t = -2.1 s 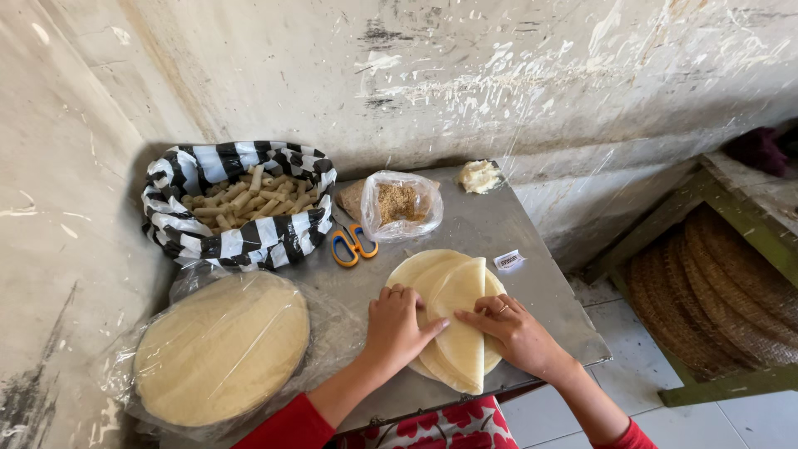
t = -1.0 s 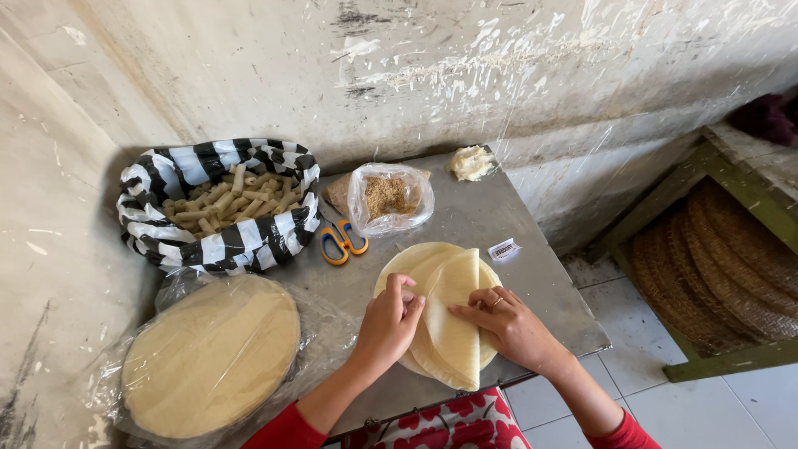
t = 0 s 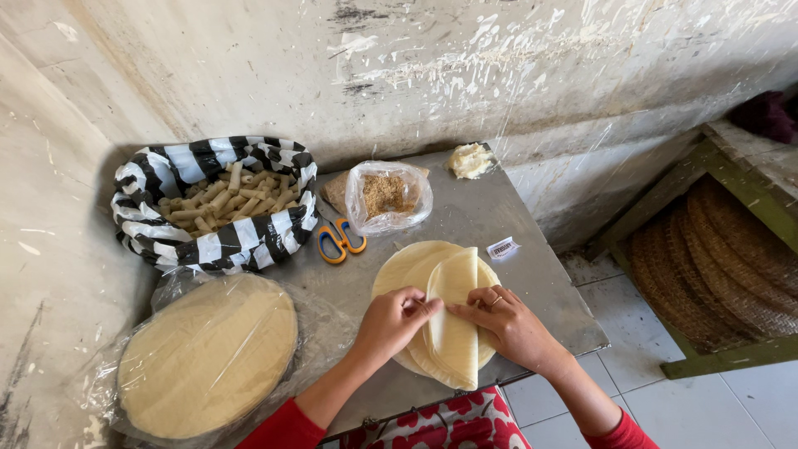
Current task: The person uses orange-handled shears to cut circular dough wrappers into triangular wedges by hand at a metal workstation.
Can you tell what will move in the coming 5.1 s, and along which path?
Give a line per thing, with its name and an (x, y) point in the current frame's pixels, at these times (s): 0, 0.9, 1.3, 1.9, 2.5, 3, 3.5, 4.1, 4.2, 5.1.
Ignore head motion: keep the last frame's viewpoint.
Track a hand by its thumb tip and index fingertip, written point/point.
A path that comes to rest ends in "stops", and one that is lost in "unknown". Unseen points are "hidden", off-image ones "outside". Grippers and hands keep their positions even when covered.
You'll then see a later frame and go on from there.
folded dough wrappers: (454, 314) (450, 313) (448, 316) (450, 314) (453, 312) (451, 310) (450, 296) (387, 254) (384, 255) (270, 218)
left hand: (439, 308)/(426, 309) (430, 313)/(406, 275) (429, 316)/(406, 280) (420, 304)/(409, 301) (425, 305)/(413, 302) (424, 308)/(406, 289) (375, 266)/(386, 252) (363, 255)/(379, 244) (386, 266)/(383, 252) (273, 234)/(263, 219)
right hand: (473, 327)/(449, 305) (476, 312)/(464, 298) (464, 296)/(478, 269) (471, 294)/(484, 270) (467, 294)/(484, 267) (464, 294)/(481, 256) (468, 284)/(490, 234) (412, 246)/(421, 196) (407, 245)/(415, 196) (343, 246)/(336, 228)

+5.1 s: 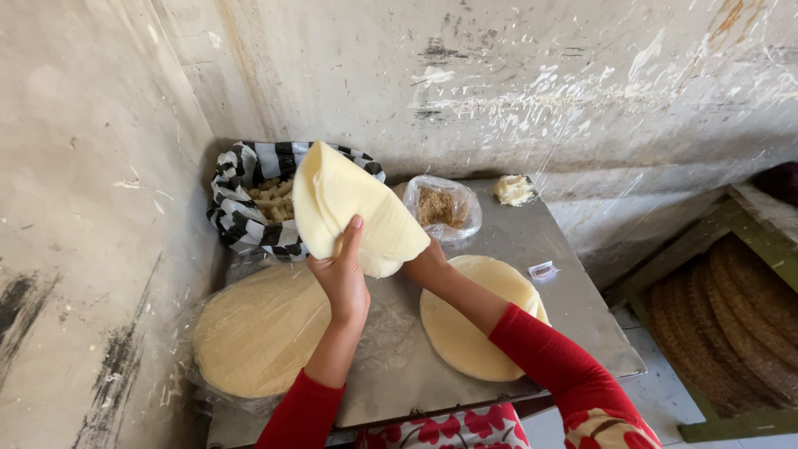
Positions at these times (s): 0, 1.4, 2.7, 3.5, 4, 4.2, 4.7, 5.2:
orange-handled shears: hidden (509, 361) (472, 340) (473, 340) (470, 334) (475, 334) (481, 327) (487, 320)
folded dough wrappers: (353, 208) (407, 201) (401, 212) (411, 218) (408, 220) (426, 230) (425, 230) (438, 234)
left hand: (356, 222)/(346, 209) (397, 205)/(397, 190) (399, 210)/(393, 192) (412, 220)/(408, 201) (410, 221)/(405, 199) (425, 230)/(414, 194) (427, 228)/(416, 193) (436, 236)/(429, 207)
right hand: (392, 248)/(386, 232) (532, 414)/(495, 386) (514, 387)/(463, 377) (510, 385)/(468, 373) (501, 377)/(469, 368) (481, 364)/(471, 363) (486, 359)/(475, 356) (496, 355)/(479, 351)

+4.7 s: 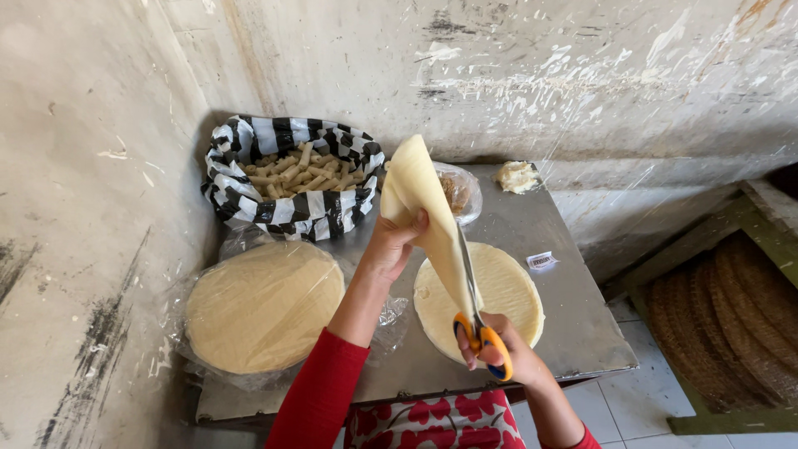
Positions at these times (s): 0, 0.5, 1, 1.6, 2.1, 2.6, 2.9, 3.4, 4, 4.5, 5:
orange-handled shears: (476, 319) (483, 313) (486, 307) (483, 308) (497, 288) (506, 280) (506, 291) (518, 286) (566, 249) (465, 224) (450, 228)
folded dough wrappers: (425, 217) (438, 223) (453, 235) (454, 244) (466, 238) (472, 240) (474, 240) (438, 211) (463, 250) (443, 245) (437, 256)
left hand: (426, 216)/(417, 179) (435, 224)/(430, 194) (450, 234)/(452, 203) (452, 237)/(455, 210) (458, 239)/(462, 222) (461, 238)/(464, 226) (464, 237)/(465, 225) (430, 209)/(430, 210) (459, 232)/(457, 229) (443, 226)/(445, 233) (441, 226)/(451, 231)
right hand: (479, 353)/(468, 348) (489, 350)/(473, 344) (479, 349)/(459, 327) (495, 350)/(452, 316) (500, 333)/(478, 295) (517, 313)/(474, 297) (522, 296)/(477, 291) (500, 293)/(512, 299) (531, 267)/(543, 256) (450, 247)/(470, 229) (453, 247)/(468, 230)

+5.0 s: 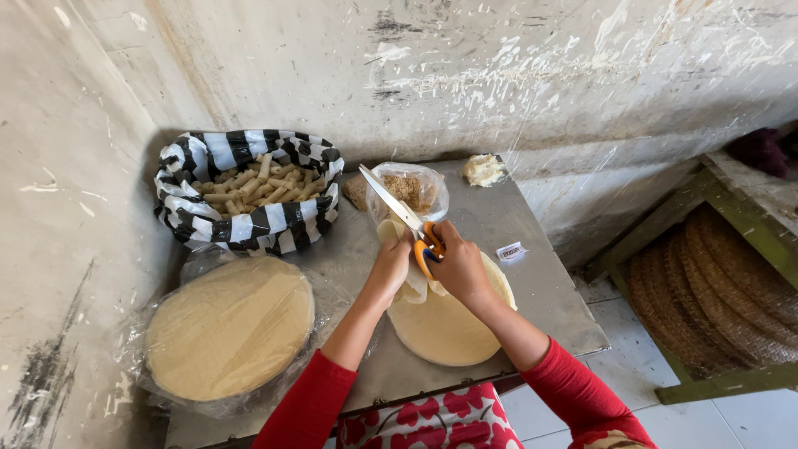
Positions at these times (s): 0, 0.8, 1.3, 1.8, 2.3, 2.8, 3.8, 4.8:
orange-handled shears: (416, 229) (483, 222) (522, 266) (571, 299) (510, 344) (434, 381) (442, 393) (508, 322)
folded dough wrappers: (407, 259) (379, 230) (411, 241) (459, 359) (434, 362) (430, 360) (419, 344) (409, 338)
half-circle dough wrappers: hidden (452, 272) (482, 307) stops
left hand: (407, 228)/(420, 232) (366, 209)/(372, 210) (401, 228)/(406, 227) (451, 348)/(443, 343) (415, 332)/(423, 324) (402, 334)/(426, 307) (393, 340)/(409, 300) (361, 336)/(367, 292)
right hand: (421, 249)/(434, 230) (467, 250)/(472, 238) (506, 271)/(509, 256) (523, 332)/(516, 305) (476, 358)/(491, 336) (447, 372)/(455, 356) (439, 388)/(460, 368) (481, 357)/(478, 337)

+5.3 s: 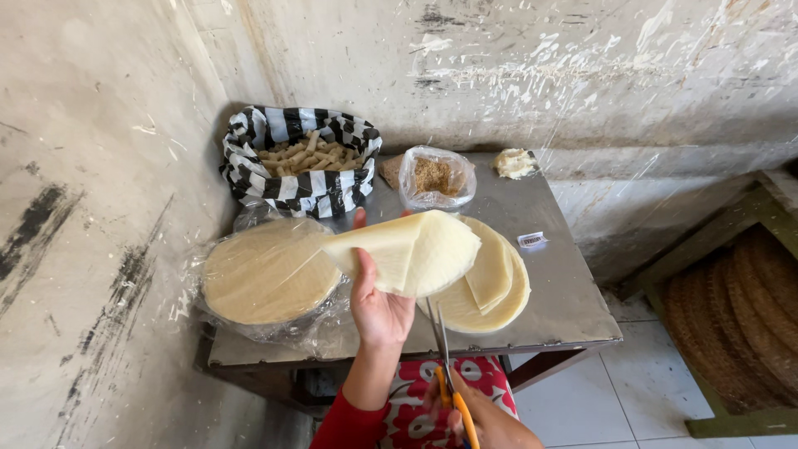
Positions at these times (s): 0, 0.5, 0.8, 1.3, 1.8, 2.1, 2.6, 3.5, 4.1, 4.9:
orange-handled shears: (448, 372) (435, 359) (436, 355) (416, 353) (412, 351) (412, 348) (410, 346) (400, 344) (393, 350) (387, 354)
folded dough wrappers: (408, 253) (406, 266) (406, 268) (382, 278) (369, 278) (376, 281) (373, 290) (361, 305) (350, 321) (337, 328)
left hand: (357, 253)/(362, 213) (360, 279)/(360, 235) (362, 280)/(361, 238) (342, 288)/(340, 253) (335, 291)/(334, 257) (341, 294)/(344, 259) (341, 298)/(346, 267) (336, 312)/(355, 294) (331, 325)/(354, 307) (318, 336)/(338, 320)
right hand: (458, 411)/(433, 379) (427, 392)/(418, 351) (433, 391)/(423, 362) (418, 395)/(406, 379) (411, 386)/(411, 387) (415, 384)/(412, 379) (413, 378)/(411, 380) (396, 372)/(407, 378) (391, 382)/(399, 373) (384, 384)/(393, 370)

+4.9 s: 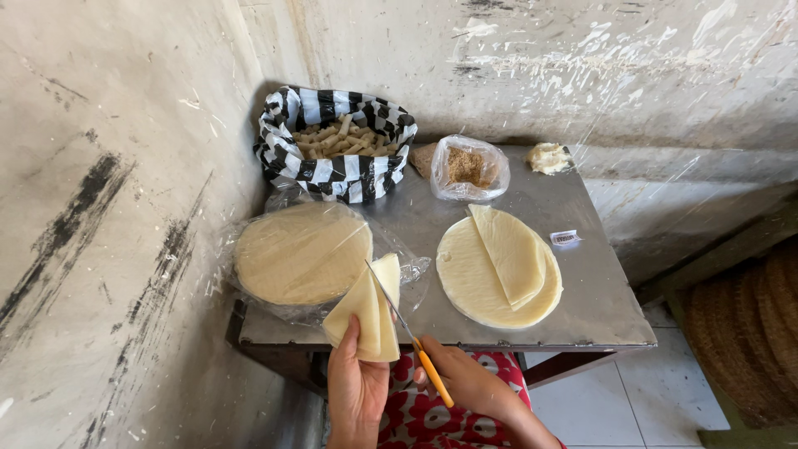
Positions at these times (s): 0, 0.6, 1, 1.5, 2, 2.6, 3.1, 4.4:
orange-handled shears: (414, 340) (411, 340) (409, 340) (428, 349) (473, 377) (529, 324) (487, 312) (468, 303)
folded dough wrappers: (365, 312) (363, 312) (359, 313) (351, 318) (364, 317) (390, 285) (418, 297) (421, 299)
left hand: (347, 319)/(365, 304) (341, 319)/(360, 304) (338, 319)/(355, 305) (334, 318)/(352, 296) (354, 311)/(369, 284) (379, 276)/(393, 258) (407, 292)/(415, 266) (411, 287)/(425, 266)
right hand: (412, 371)/(419, 358) (415, 366)/(422, 372) (406, 363)/(420, 373) (454, 374)/(429, 391) (513, 407)/(479, 430) (525, 359)/(510, 345) (449, 332)/(462, 322) (443, 329)/(457, 320)

